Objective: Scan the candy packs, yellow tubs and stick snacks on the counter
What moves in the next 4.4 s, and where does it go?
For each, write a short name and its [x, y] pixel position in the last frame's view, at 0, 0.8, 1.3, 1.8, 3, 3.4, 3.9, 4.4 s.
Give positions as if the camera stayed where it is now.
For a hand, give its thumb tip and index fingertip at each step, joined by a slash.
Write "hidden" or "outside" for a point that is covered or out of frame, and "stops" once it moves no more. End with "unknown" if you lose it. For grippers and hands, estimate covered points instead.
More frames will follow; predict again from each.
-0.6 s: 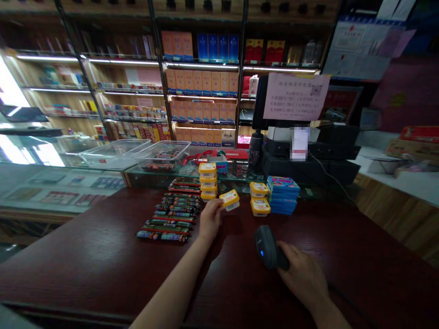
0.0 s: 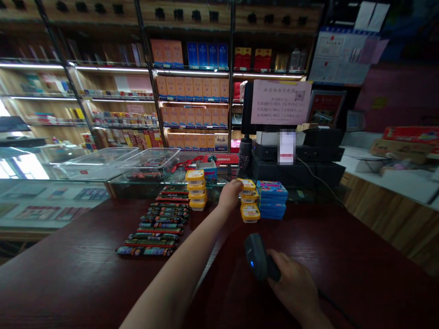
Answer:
handheld barcode scanner: [259, 257] [259, 259] [260, 258] [258, 258] [260, 260] [260, 260] [258, 256] [250, 260]
yellow-lidded tub: [250, 213] [250, 213] [251, 214] [244, 210] [251, 178] stops
yellow-lidded tub: [195, 176] [195, 176] [195, 176] [195, 176] [196, 177] [195, 178] [214, 205] [217, 219]
left hand: [241, 189]/[246, 188] [236, 198]/[239, 191] [243, 220]/[246, 213] [235, 213]/[241, 208] [204, 185]/[202, 174] [187, 182]/[192, 178] [206, 209]/[209, 205] [211, 225]/[214, 221]
right hand: [275, 270]/[264, 256] [275, 271]/[264, 256] [275, 271]/[265, 258] [275, 272]/[264, 257] [275, 272]/[266, 259] [274, 272]/[265, 260] [269, 272]/[261, 257] [248, 282]/[248, 264]

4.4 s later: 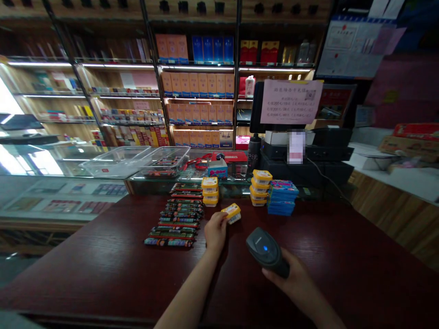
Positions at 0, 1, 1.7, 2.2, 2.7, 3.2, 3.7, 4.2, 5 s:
handheld barcode scanner: [265, 250] [273, 250] [273, 250] [274, 252] [273, 253] [269, 254] [268, 260] [270, 256] [274, 256]
yellow-lidded tub: [232, 214] [254, 211] [261, 211] [261, 215] stops
yellow-lidded tub: [210, 184] [210, 184] [210, 184] [210, 183] [213, 185] [233, 217] [235, 218] [236, 218] [262, 203]
left hand: [226, 219]/[228, 215] [249, 218]/[251, 214] [256, 219]/[259, 212] [205, 192]/[205, 185] [205, 188]/[210, 183] [224, 221]/[227, 216] [226, 222]/[229, 217] [226, 221]/[230, 216] [253, 212]/[256, 202]
right hand: [265, 268]/[263, 254] [287, 262]/[280, 249] [288, 262]/[280, 250] [287, 263]/[280, 252] [287, 263]/[279, 253] [272, 270]/[269, 256] [267, 279]/[264, 264] [286, 271]/[277, 257] [290, 268]/[281, 253]

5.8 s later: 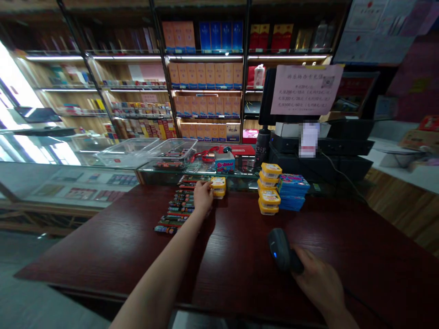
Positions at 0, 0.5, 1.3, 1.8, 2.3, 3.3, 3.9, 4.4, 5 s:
handheld barcode scanner: [282, 249] [281, 250] [269, 254] [270, 255] [275, 254] [274, 254] [276, 256] [277, 257] [273, 251]
yellow-lidded tub: [218, 184] [221, 187] [235, 211] [236, 211] [235, 210] [273, 188] stops
yellow-lidded tub: [219, 194] [219, 194] [219, 194] [219, 194] [219, 194] [219, 194] [218, 191] [231, 204] [235, 211]
left hand: [212, 190]/[214, 184] [215, 189]/[220, 185] [227, 214]/[230, 211] [228, 214]/[230, 212] [227, 213]/[229, 209] [263, 195]/[267, 188] [213, 194]/[215, 194] [225, 206]/[226, 203] [224, 213]/[227, 208]
right hand: [297, 261]/[289, 249] [297, 262]/[289, 249] [267, 273]/[266, 257] [269, 273]/[266, 258] [292, 266]/[281, 248] [291, 266]/[281, 249] [294, 268]/[282, 252] [295, 267]/[282, 252] [281, 266]/[275, 250]

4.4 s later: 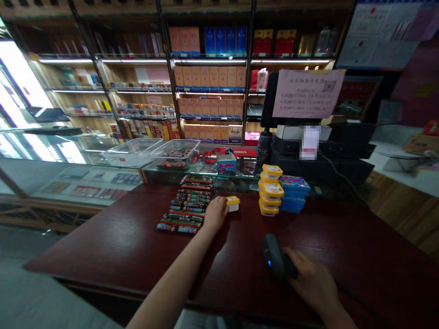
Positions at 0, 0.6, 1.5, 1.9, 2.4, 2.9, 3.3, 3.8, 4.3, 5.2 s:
handheld barcode scanner: [276, 257] [273, 250] [273, 249] [270, 249] [272, 248] [272, 248] [272, 247] [273, 247] [273, 249] [276, 252]
yellow-lidded tub: [232, 204] [235, 211] [235, 208] [234, 208] [234, 209] [240, 200] [274, 179] stops
dark wrapped stick snack: [178, 228] [178, 228] [178, 228] [178, 228] [178, 228] [178, 228] [178, 228] [178, 228] [178, 228] [176, 242]
left hand: [226, 206]/[227, 203] [225, 212]/[227, 208] [236, 214]/[231, 209] [231, 209]/[228, 208] [232, 210]/[227, 209] [240, 207]/[233, 200] [271, 183]/[265, 174] [267, 188]/[264, 186] [248, 202]/[250, 200] [156, 241]/[165, 233]
right hand: [294, 267]/[282, 252] [280, 265]/[274, 249] [280, 265]/[275, 249] [268, 268]/[266, 250] [276, 264]/[273, 251] [288, 261]/[281, 245] [288, 261]/[280, 245] [288, 261]/[280, 245] [288, 262]/[281, 247] [288, 264]/[285, 251]

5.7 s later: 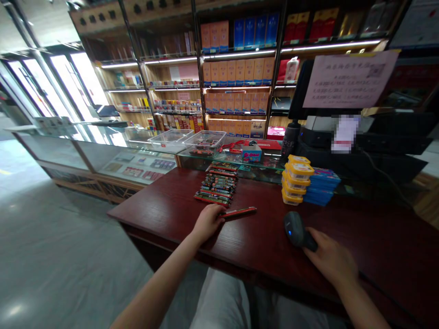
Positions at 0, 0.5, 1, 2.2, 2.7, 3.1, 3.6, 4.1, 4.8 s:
handheld barcode scanner: [297, 230] [294, 228] [286, 230] [292, 228] [293, 228] [293, 230] [293, 230] [292, 228] [285, 229]
dark wrapped stick snack: [237, 212] [252, 206] [250, 204] [264, 184] [265, 179] stops
dark wrapped stick snack: [211, 201] [211, 201] [211, 201] [211, 201] [211, 201] [215, 202] [223, 206] [240, 209] [249, 202]
left hand: [222, 219]/[226, 213] [245, 211]/[246, 210] [244, 212]/[244, 212] [255, 185]/[256, 186] [257, 195]/[260, 188] [216, 199]/[222, 196] [218, 207]/[223, 204] [225, 210]/[227, 213] [237, 207]/[240, 208]
right hand: [307, 241]/[304, 231] [296, 238]/[296, 231] [283, 244]/[283, 238] [304, 238]/[300, 228] [304, 238]/[300, 228] [303, 240]/[302, 230] [302, 239]/[300, 230] [302, 239]/[298, 228] [281, 243]/[283, 239]

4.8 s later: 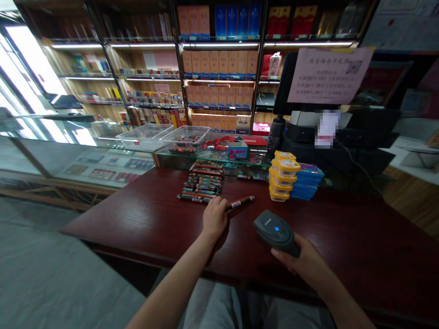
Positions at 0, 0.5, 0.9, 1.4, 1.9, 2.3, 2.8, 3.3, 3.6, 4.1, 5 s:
handheld barcode scanner: [275, 232] [276, 233] [280, 224] [278, 228] [279, 227] [280, 227] [282, 228] [281, 228] [280, 227] [272, 228] [277, 225]
dark wrapped stick snack: [237, 204] [236, 203] [242, 198] [250, 180] stops
dark wrapped stick snack: [196, 198] [196, 198] [196, 198] [196, 198] [196, 198] [196, 198] [196, 198] [200, 203] [233, 199] [239, 199] [247, 198]
left hand: [223, 210]/[227, 211] [225, 209]/[227, 211] [231, 202]/[233, 203] [239, 179]/[242, 181] [237, 180]/[238, 175] [239, 181]/[239, 173] [194, 194]/[200, 193] [189, 204]/[195, 199] [220, 203]/[222, 201] [232, 205]/[230, 204] [238, 200]/[237, 200]
right hand: [271, 249]/[273, 243] [273, 248]/[273, 240] [290, 238]/[287, 225] [290, 238]/[286, 225] [289, 237]/[285, 224] [291, 237]/[286, 225] [289, 239]/[289, 227] [290, 238]/[288, 227] [288, 238]/[286, 226] [270, 243]/[270, 233] [288, 235]/[285, 223]

